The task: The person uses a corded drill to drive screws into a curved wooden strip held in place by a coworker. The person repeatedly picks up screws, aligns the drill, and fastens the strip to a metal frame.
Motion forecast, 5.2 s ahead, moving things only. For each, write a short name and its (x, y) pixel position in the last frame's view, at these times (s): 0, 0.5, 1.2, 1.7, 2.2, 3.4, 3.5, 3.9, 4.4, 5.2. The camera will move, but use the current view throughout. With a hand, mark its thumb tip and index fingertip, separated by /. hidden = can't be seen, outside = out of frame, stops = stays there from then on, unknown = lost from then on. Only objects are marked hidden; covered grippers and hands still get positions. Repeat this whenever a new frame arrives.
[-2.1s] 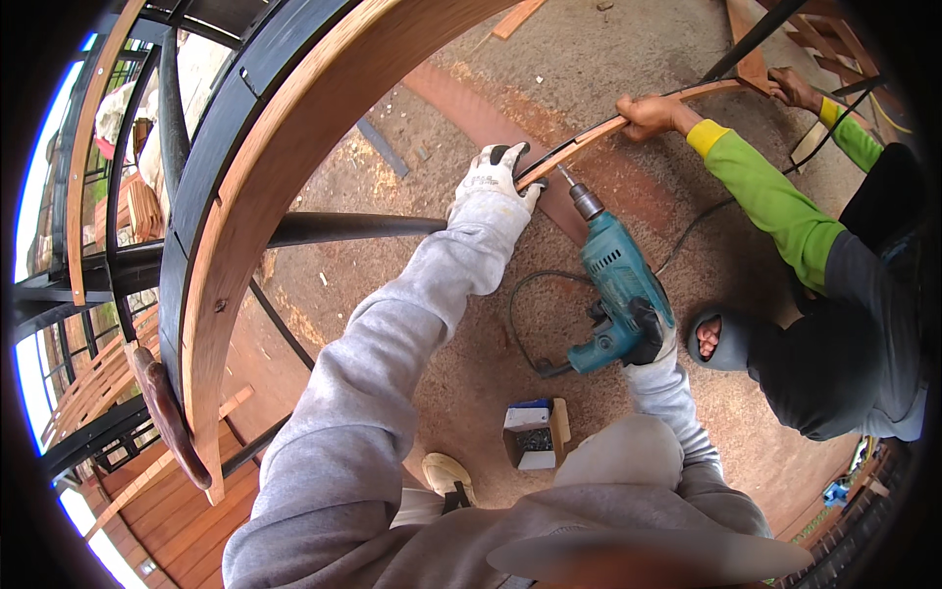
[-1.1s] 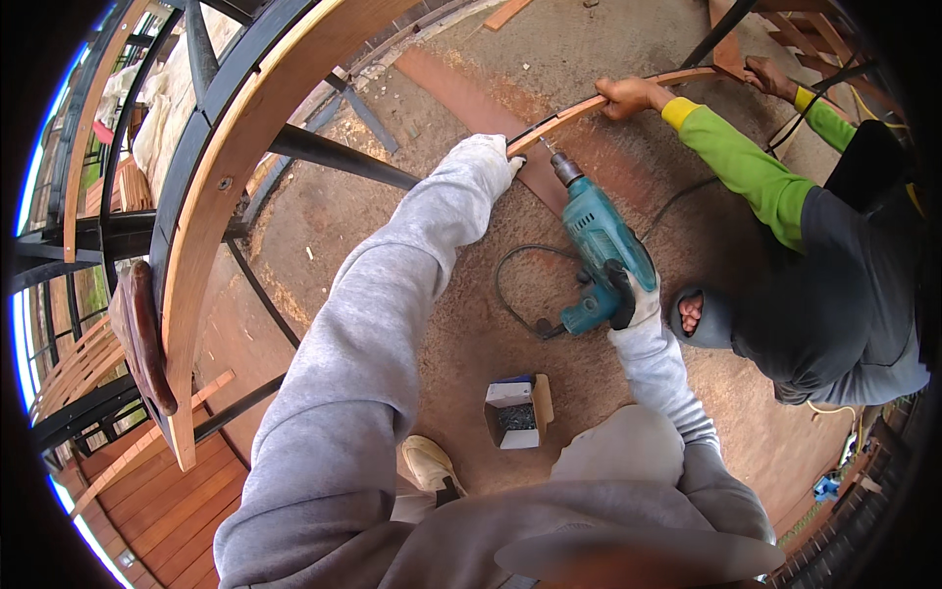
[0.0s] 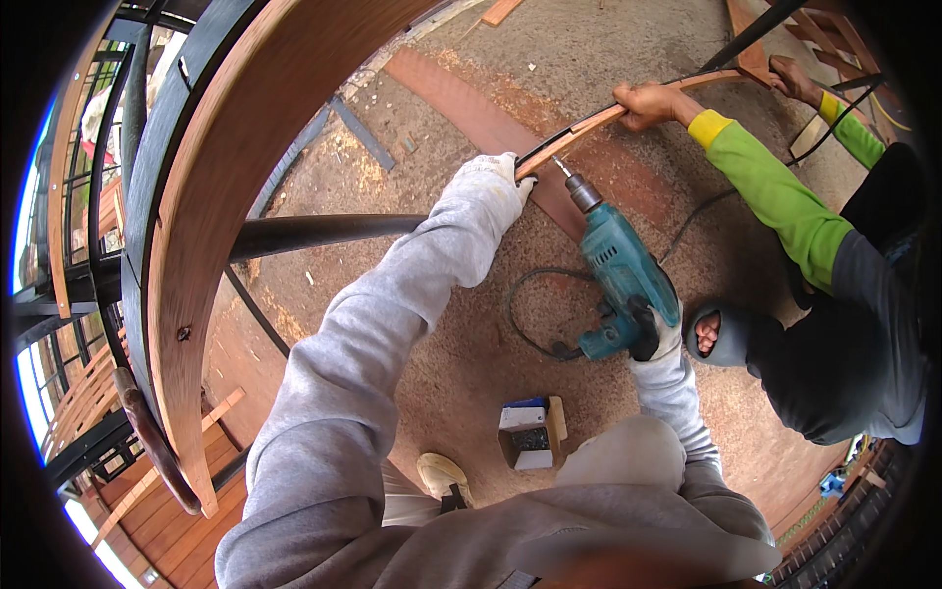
teal corded drill: (623, 269) (623, 269) (622, 269) (622, 268) (623, 267) (623, 267) (624, 266) (623, 265) (630, 291) (661, 372)
left hand: (529, 183)/(510, 173) (530, 182)/(514, 172) (530, 182)/(515, 174) (530, 184)/(515, 173) (530, 182)/(515, 172) (529, 184)/(513, 174) (529, 184)/(513, 174) (528, 185)/(513, 175) (528, 182)/(511, 168) (520, 182)/(503, 140)
right hand: (637, 297)/(628, 270) (648, 301)/(634, 267) (639, 306)/(635, 269) (641, 308)/(635, 269) (638, 304)/(634, 269) (640, 307)/(641, 270) (640, 307)/(640, 268) (639, 308)/(639, 272) (647, 329)/(653, 292) (682, 406)/(656, 366)

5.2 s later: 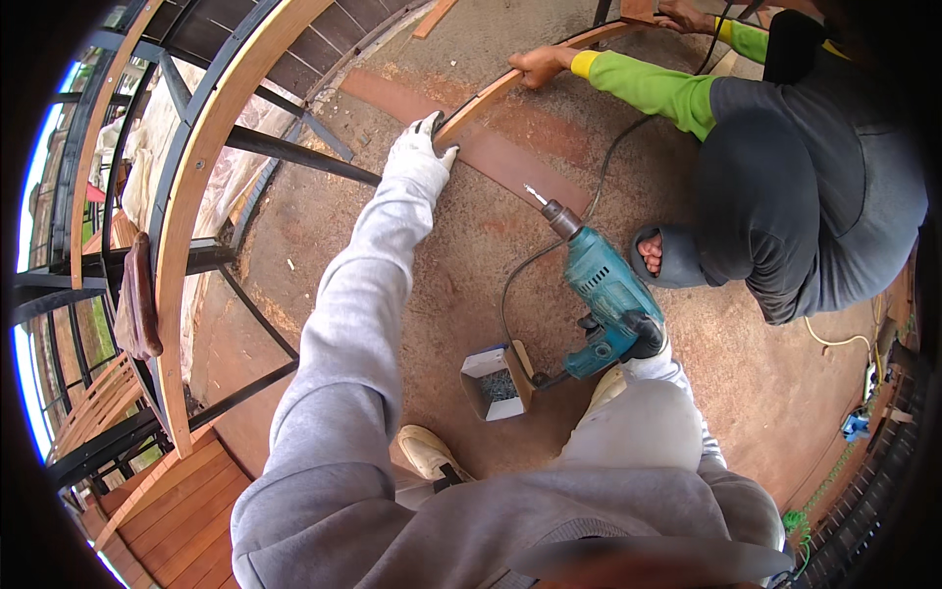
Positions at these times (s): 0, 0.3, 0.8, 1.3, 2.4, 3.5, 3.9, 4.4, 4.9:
teal corded drill: (606, 287) (593, 304) (560, 331) (572, 329) hidden hidden hidden (585, 332) (582, 337)
left hand: (453, 150)/(435, 119) (485, 234)/(496, 227) (446, 264)/(454, 251) (453, 261)/(471, 246) (492, 390)/(490, 379) (487, 340)/(489, 328) (425, 240)/(434, 231) (443, 274)/(447, 253) (449, 281)/(453, 262)
right hand: (634, 313)/(605, 287) (621, 330)/(594, 305) (588, 351)/(566, 318) (605, 345)/(577, 309) unknown

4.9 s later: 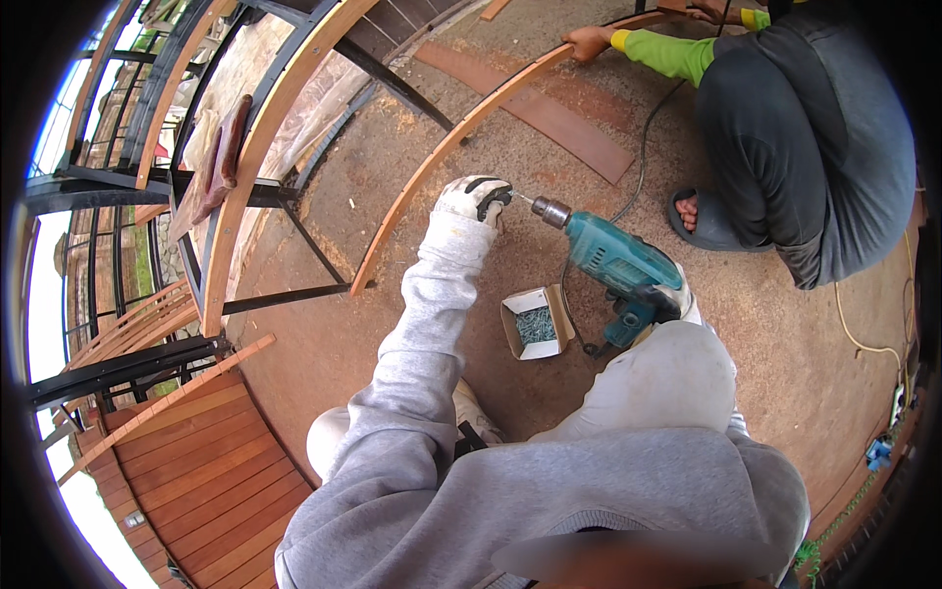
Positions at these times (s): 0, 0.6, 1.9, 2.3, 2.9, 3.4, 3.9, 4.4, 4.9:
teal corded drill: (618, 264) (616, 265) (609, 253) (607, 188) (585, 164) (584, 161) (583, 157) (587, 169) (580, 157)
small metal screw: (514, 191) (511, 202) (511, 181) (530, 104) (517, 90) (516, 90) (517, 90) (520, 98) (515, 90)
left hand: (499, 206)/(504, 188) (491, 210)/(502, 197) (497, 183)/(497, 171) (452, 160)/(424, 146) (455, 171)/(434, 164) stops
right hand: (647, 293)/(623, 252) (639, 298)/(649, 255) (633, 277)/(620, 247) (622, 203)/(606, 191) (601, 175)/(593, 166) (597, 174)/(592, 162) (595, 172)/(594, 157) (595, 197)/(597, 176) (589, 172)/(581, 159)

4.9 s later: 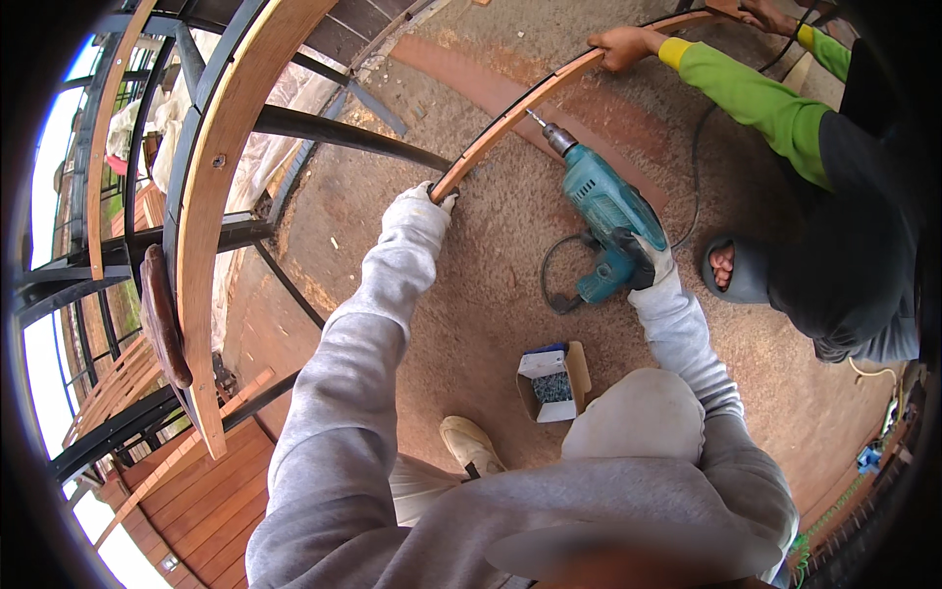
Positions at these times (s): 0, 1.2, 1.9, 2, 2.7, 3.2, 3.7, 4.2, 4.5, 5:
left hand: (453, 199)/(431, 192) (455, 202)/(434, 196) (458, 209)/(436, 202) (457, 208)/(436, 201) (456, 203)/(435, 194) (456, 205)/(434, 198) (456, 205)/(434, 197) (455, 201)/(431, 190) (477, 214)/(436, 173) (520, 138)/(499, 133)
right hand: (624, 234)/(610, 204) (646, 228)/(617, 216) (645, 244)/(616, 229) (644, 244)/(615, 228) (646, 234)/(616, 218) (638, 234)/(621, 215) (639, 228)/(620, 210) (623, 226)/(608, 213) (624, 222)/(606, 207) (636, 223)/(612, 211)

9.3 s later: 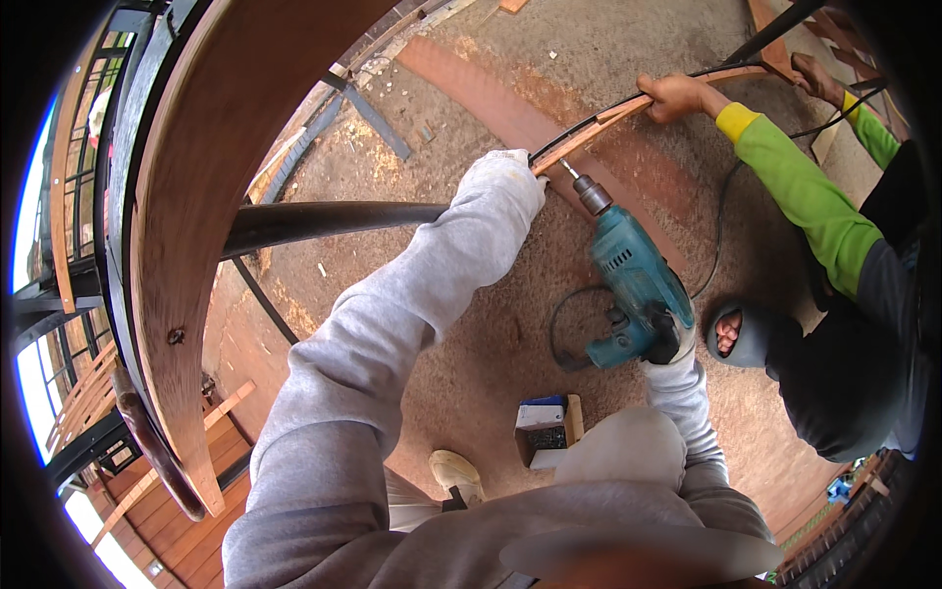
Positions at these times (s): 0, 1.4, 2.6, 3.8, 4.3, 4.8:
left hand: (542, 184)/(519, 173) (543, 181)/(521, 168) (547, 166)/(529, 167) (544, 178)/(524, 165) stops

